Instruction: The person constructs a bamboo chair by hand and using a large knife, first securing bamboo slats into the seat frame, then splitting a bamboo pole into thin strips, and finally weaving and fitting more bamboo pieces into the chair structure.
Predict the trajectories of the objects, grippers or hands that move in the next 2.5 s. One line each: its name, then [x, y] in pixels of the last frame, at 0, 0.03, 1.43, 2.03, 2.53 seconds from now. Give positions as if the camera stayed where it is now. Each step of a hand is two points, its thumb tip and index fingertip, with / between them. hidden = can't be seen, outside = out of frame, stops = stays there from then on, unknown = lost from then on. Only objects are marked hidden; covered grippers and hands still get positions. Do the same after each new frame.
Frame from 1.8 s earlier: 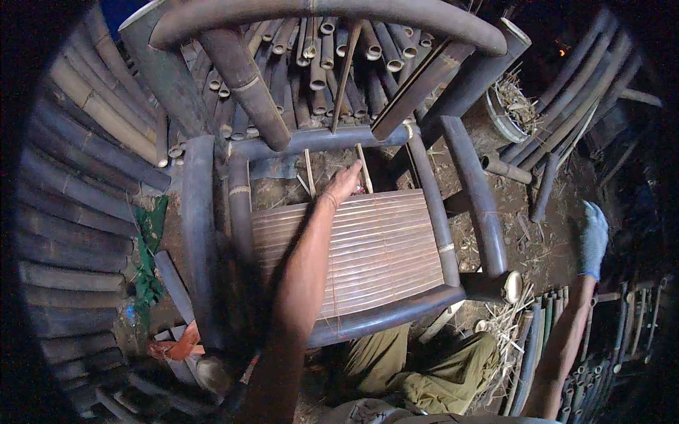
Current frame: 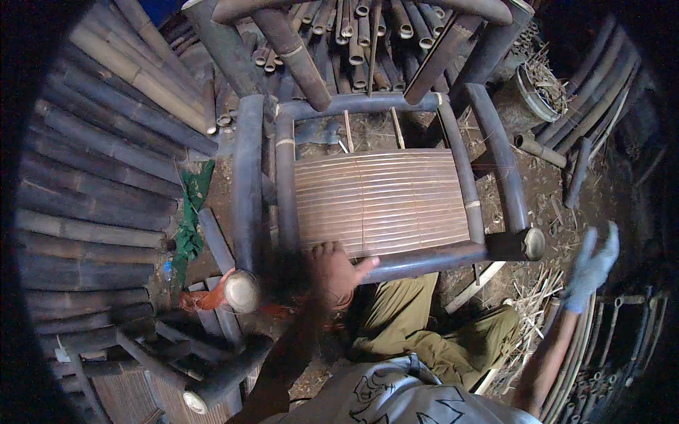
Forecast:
thin reddish binding string: [363, 217] [363, 217] [360, 161] [360, 145] [346, 158]
left hand: [370, 252]/[345, 243] [371, 260]/[347, 250] [351, 155]/[343, 134] [347, 135]/[353, 116] [332, 153]/[336, 153]
right hand: [591, 232]/[607, 223] [574, 232]/[592, 219] [367, 152]/[367, 155] [354, 142]/[356, 113] [378, 138]/[382, 140]

